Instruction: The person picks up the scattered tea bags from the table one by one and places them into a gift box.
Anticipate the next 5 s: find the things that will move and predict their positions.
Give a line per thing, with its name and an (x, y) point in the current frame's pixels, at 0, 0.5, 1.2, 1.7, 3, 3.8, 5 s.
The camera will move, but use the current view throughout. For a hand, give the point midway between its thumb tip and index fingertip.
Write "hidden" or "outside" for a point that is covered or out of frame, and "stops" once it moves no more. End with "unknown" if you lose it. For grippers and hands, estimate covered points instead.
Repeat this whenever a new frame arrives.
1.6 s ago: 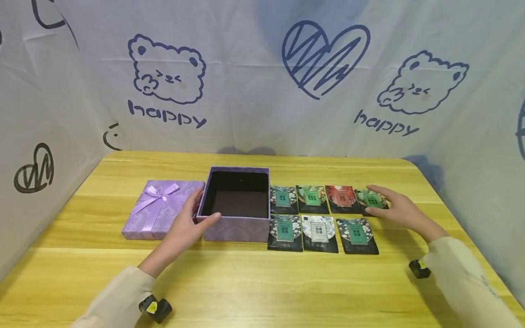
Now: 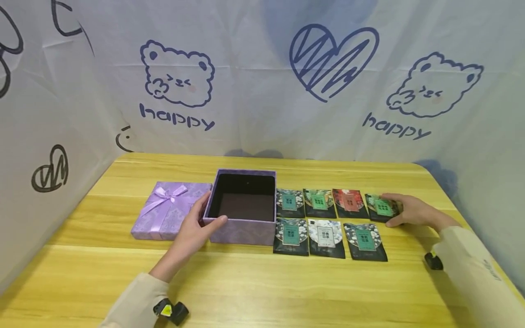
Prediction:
light green tea bag: (381, 208) (387, 210) (377, 199) (355, 199) (314, 195) (287, 192) (243, 185)
right hand: (372, 209) (373, 209) (366, 199) (346, 198) (308, 195) (282, 190) (239, 185)

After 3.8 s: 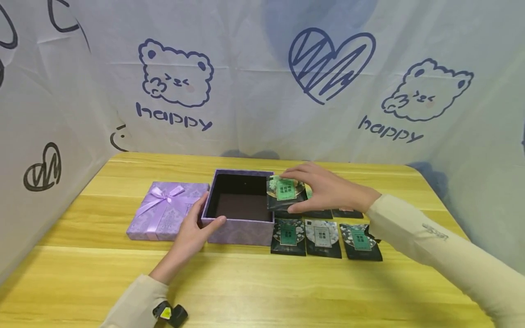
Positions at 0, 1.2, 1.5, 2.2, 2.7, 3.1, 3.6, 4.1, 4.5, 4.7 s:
light green tea bag: (285, 192) (241, 185) (234, 187) (232, 197) (233, 212) stops
right hand: (281, 191) (238, 185) (232, 187) (228, 196) (229, 195) (233, 190) (251, 182) (277, 192) (296, 198) (302, 207)

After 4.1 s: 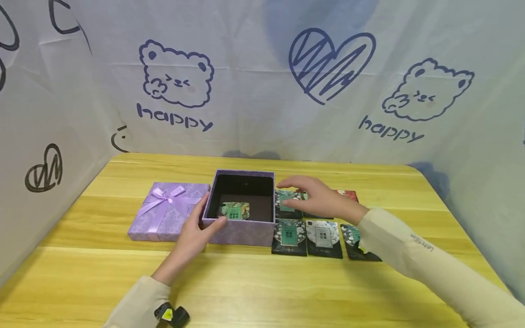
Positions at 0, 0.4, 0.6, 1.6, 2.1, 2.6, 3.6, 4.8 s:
teal and black tea bag: (354, 244) (354, 244) (354, 244) (354, 244) (354, 244) (365, 243) (360, 235) (330, 214)
right hand: (277, 192) (296, 198) (303, 207) (342, 227) (352, 234) (353, 239) (348, 228) (322, 210)

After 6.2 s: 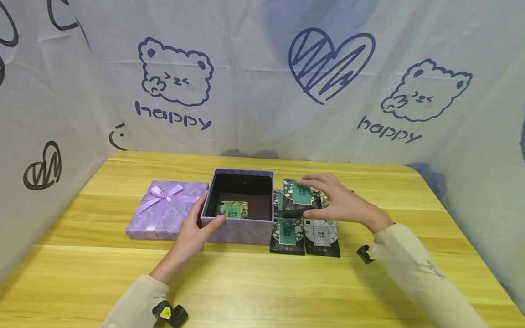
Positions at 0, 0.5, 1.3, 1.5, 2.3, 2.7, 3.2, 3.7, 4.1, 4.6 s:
teal and black tea bag: (302, 196) (283, 192) (258, 186) (250, 186) (234, 198) (234, 201) (235, 208) stops
right hand: (297, 196) (280, 191) (254, 186) (248, 185) (233, 196) (232, 197) (239, 189) (269, 169) (297, 173) (320, 187)

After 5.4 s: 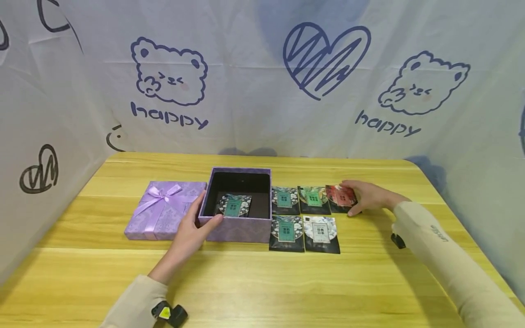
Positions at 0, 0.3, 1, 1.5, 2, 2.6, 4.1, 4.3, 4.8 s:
red tea bag: (342, 198) (342, 197) (345, 198) (345, 196) (340, 191) (326, 194) (289, 183) (279, 183) (256, 189)
right hand: (336, 197) (336, 198) (338, 197) (338, 194) (333, 190) (320, 191) (286, 184) (276, 184) (254, 188)

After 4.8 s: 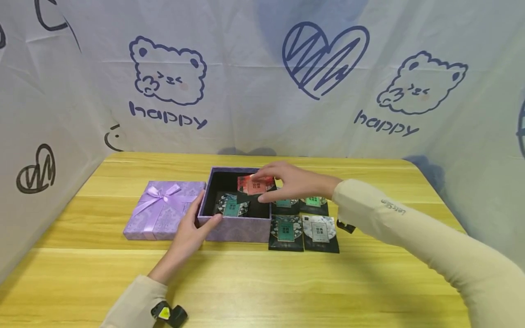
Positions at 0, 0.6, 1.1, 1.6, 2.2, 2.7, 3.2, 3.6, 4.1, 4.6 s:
red tea bag: (256, 188) (241, 192) (243, 196) (249, 210) stops
right hand: (254, 187) (238, 190) (238, 193) (240, 190) (257, 185) (281, 194) (310, 212) (318, 225) (319, 232) (318, 233)

